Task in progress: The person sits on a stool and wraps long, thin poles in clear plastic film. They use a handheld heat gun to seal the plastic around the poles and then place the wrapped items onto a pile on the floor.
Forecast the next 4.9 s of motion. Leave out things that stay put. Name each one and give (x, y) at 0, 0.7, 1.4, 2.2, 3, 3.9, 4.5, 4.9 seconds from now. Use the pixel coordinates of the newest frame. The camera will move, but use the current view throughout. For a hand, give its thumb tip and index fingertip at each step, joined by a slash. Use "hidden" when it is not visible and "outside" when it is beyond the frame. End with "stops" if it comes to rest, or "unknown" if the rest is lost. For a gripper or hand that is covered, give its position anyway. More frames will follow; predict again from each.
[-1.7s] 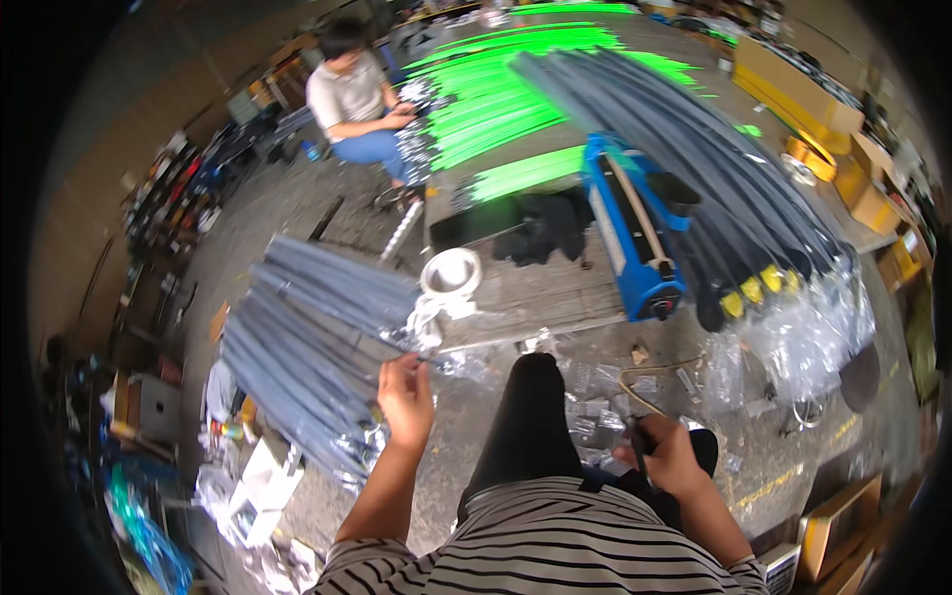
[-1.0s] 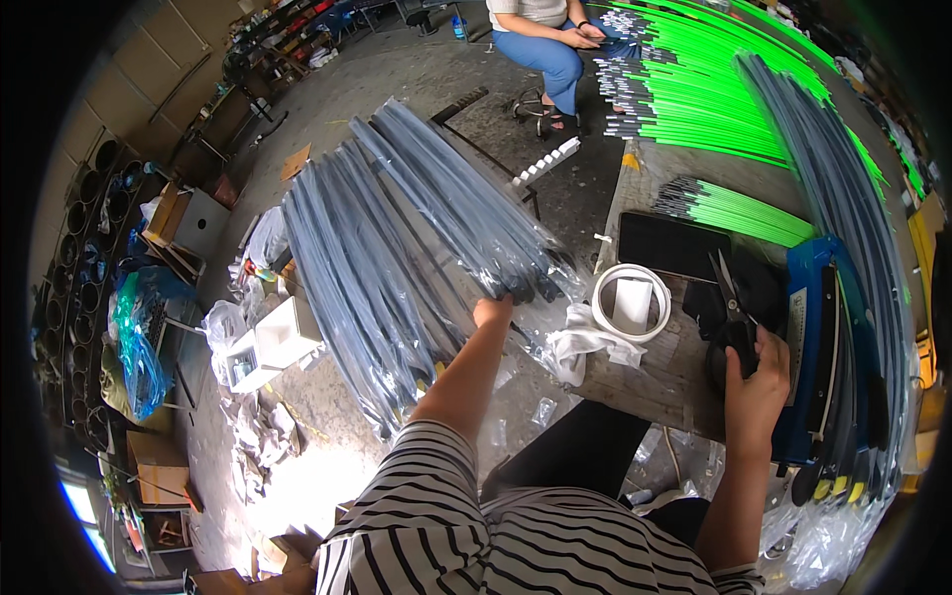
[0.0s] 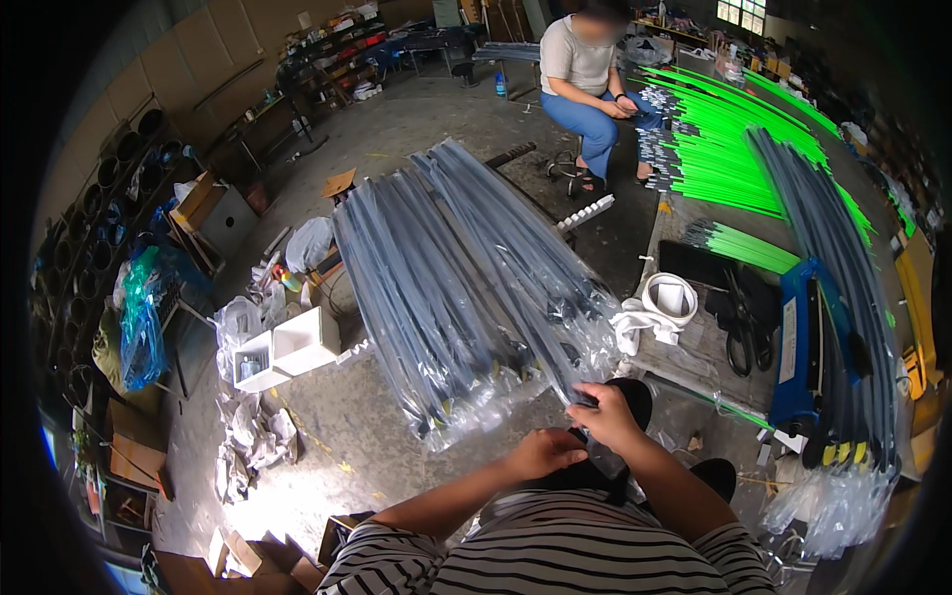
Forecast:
long gray pole in clear plastic sleeve: (498, 290) (493, 311) (559, 340) (555, 360) (581, 352) (653, 291) stops
blue heat sealer with black-handled lever: (814, 345) (814, 345) (814, 345) (814, 345) (814, 345) (814, 345) (841, 343) (832, 346)
left hand: (579, 443)/(570, 436) (487, 294)/(506, 290) (643, 395)/(641, 376) (565, 341)/(564, 316) (588, 346)/(584, 311) (705, 291)/(702, 274) (718, 287)/(717, 272) (724, 287)/(721, 271)
right hand: (573, 411)/(575, 388) (700, 518)/(705, 504) (685, 485)/(708, 453) (782, 459)/(778, 445) (830, 421)/(811, 431) (850, 362)/(851, 369) (863, 397)/(871, 370) (849, 410)/(858, 385)

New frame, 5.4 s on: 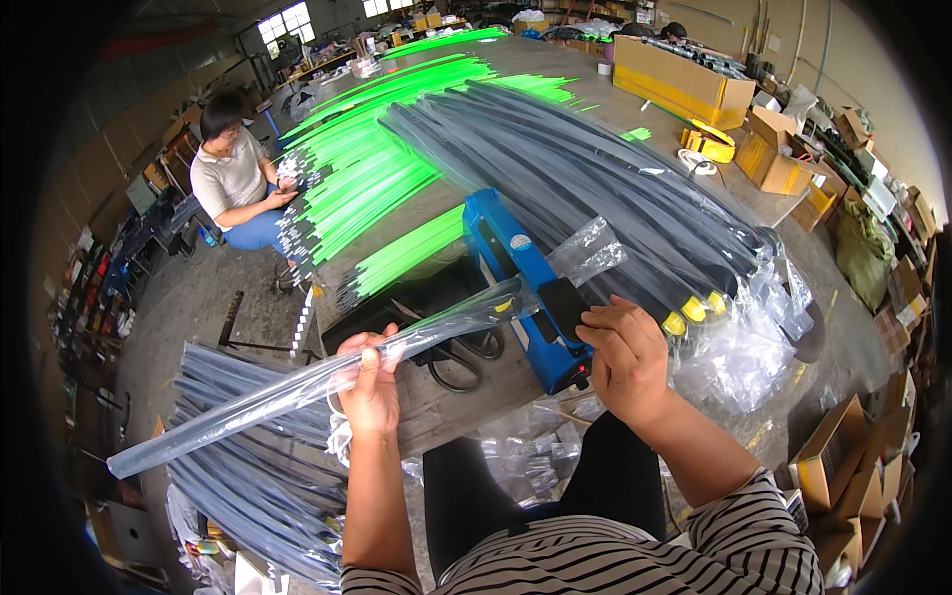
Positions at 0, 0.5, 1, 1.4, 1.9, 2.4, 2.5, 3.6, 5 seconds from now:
long gray pole in clear plastic sleeve: (372, 358) (373, 358) (356, 359) (319, 462) (572, 106) (473, 165) (473, 165) hidden hidden
long gray pole in clear plastic sleeve: hidden hidden hidden hidden hidden hidden (271, 412) (175, 471) (489, 498)
left hand: (370, 352)/(362, 335) (371, 352)/(362, 335) (347, 370)/(340, 351) (348, 498)/(340, 469) (331, 469)/(333, 458) (347, 438)/(349, 443) (361, 420)/(358, 439) (361, 517)/(349, 498) (313, 475)/(323, 446)
right hand: (602, 342)/(589, 329) (602, 343)/(589, 330) (647, 378)/(636, 356) (523, 503)/(478, 473) (750, 244)/(742, 217) (723, 321)/(718, 287) (653, 408)/(639, 383) (410, 558)/(386, 525) (539, 534)/(541, 521)

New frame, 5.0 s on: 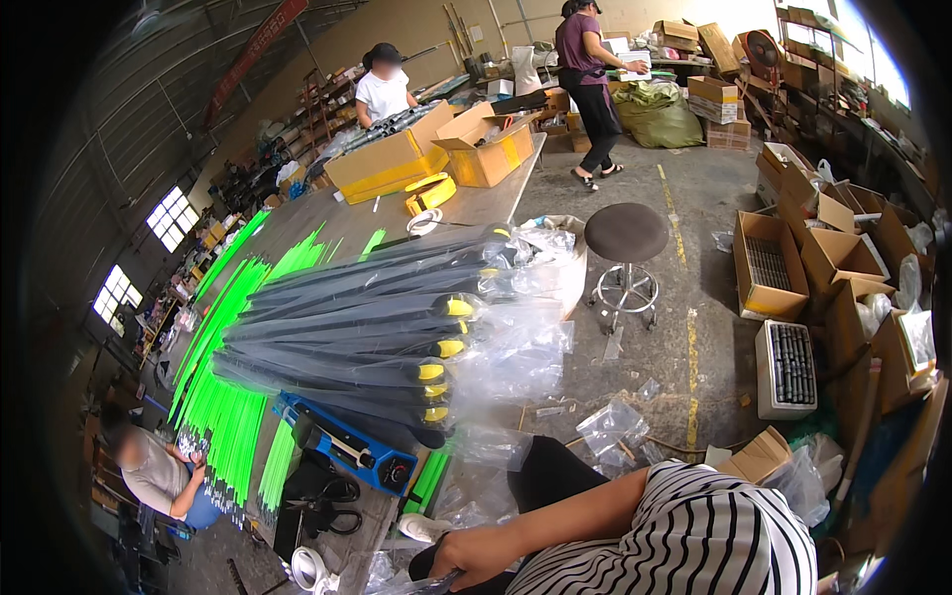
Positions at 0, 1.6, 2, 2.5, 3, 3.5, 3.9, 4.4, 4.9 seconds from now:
long gray pole in clear plastic sleeve: (409, 586) hidden hidden hidden outside outside outside outside outside

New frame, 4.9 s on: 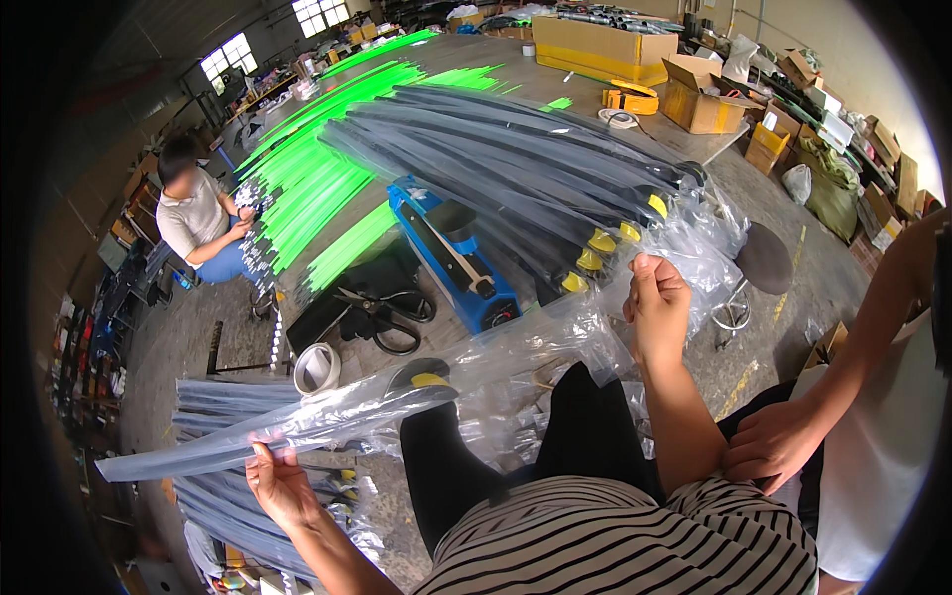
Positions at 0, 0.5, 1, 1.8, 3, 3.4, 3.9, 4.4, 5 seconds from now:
long gray pole in clear plastic sleeve: (335, 419) (315, 402) (309, 346) (317, 346) (315, 349) (313, 349) (301, 395) (291, 443) (269, 456)
blue heat sealer with black-handled lever: (451, 253) (451, 253) (451, 253) (416, 244) (423, 246) stops
left hand: (257, 447)/(261, 448) (267, 432)/(269, 425) (284, 365)/(288, 360) (303, 355)/(305, 353) (300, 361)/(300, 358) (300, 360)/(301, 357) (269, 417)/(269, 410) (240, 467)/(236, 456) (231, 484)/(224, 474)
right hand: (639, 261)/(622, 271) (566, 259)/(563, 281) (519, 199)/(531, 209) (503, 235)/(475, 210) (509, 285)/(494, 272) (511, 285)/(494, 273) (523, 327)/(499, 306) (451, 356)/(450, 321) (484, 360)/(479, 340)

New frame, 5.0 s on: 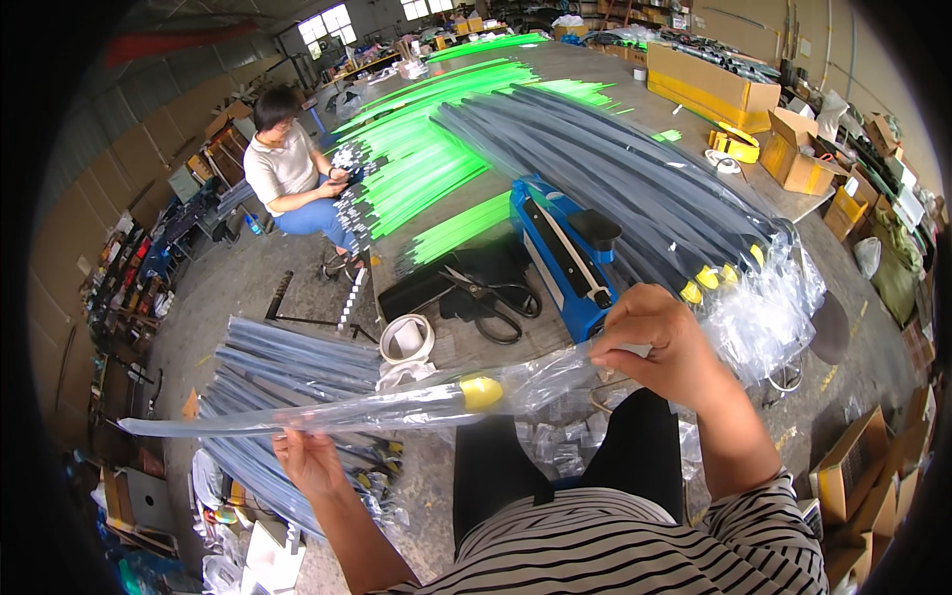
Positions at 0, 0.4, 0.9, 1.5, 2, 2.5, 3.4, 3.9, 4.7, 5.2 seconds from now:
long gray pole in clear plastic sleeve: (357, 412) (360, 414) (394, 362) (411, 330) (412, 333) (411, 340) (405, 332) (387, 396) (594, 126) (467, 160)
left hand: (288, 431)/(284, 419) (292, 431)/(285, 415) (336, 385)/(334, 378) (399, 332)/(398, 327) (404, 334)/(400, 329) (403, 337)/(401, 330) (384, 347)/(382, 342) (352, 407)/(348, 402) (381, 419)/(387, 424) (390, 361)/(389, 375)
right hand: (606, 360)/(607, 342) (568, 373)/(578, 355) (626, 282)/(632, 282) (644, 251)/(624, 221) (637, 275)/(618, 255) (626, 289)/(614, 279) (665, 285)/(649, 258) (553, 422)/(536, 356) (766, 201)/(773, 183) (640, 260)/(644, 231)

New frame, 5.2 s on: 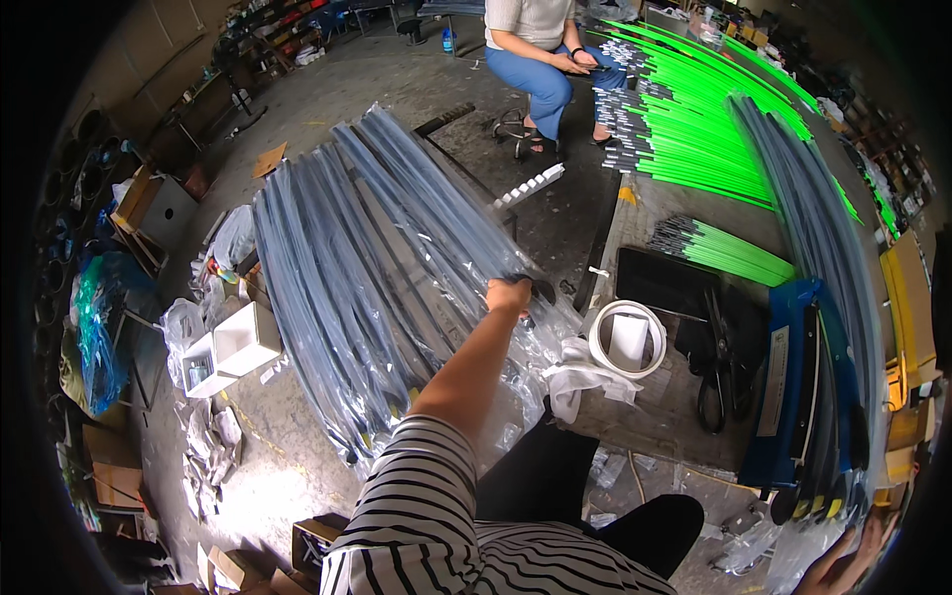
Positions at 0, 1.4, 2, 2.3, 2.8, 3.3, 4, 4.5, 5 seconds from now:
long gray pole in clear plastic sleeve: (439, 208) (674, 237) (579, 313) (617, 313) (504, 382) (619, 507) (643, 507) (631, 518) (646, 456)
left hand: (529, 283)/(513, 291) (625, 564)/(628, 542) (630, 467)/(654, 465) (683, 529)/(696, 514) (609, 504)/(613, 490) (523, 458)/(523, 436) (474, 425)/(475, 399) (479, 439)/(481, 411) (570, 424)/(573, 394)
right hand: (864, 517)/(881, 501) (721, 568)/(705, 551) (713, 568)/(697, 566) (727, 559)/(704, 557) (753, 556)/(756, 546) (797, 520)/(795, 516) (786, 547)/(793, 544) (786, 554)/(779, 542) (806, 479)/(794, 486)

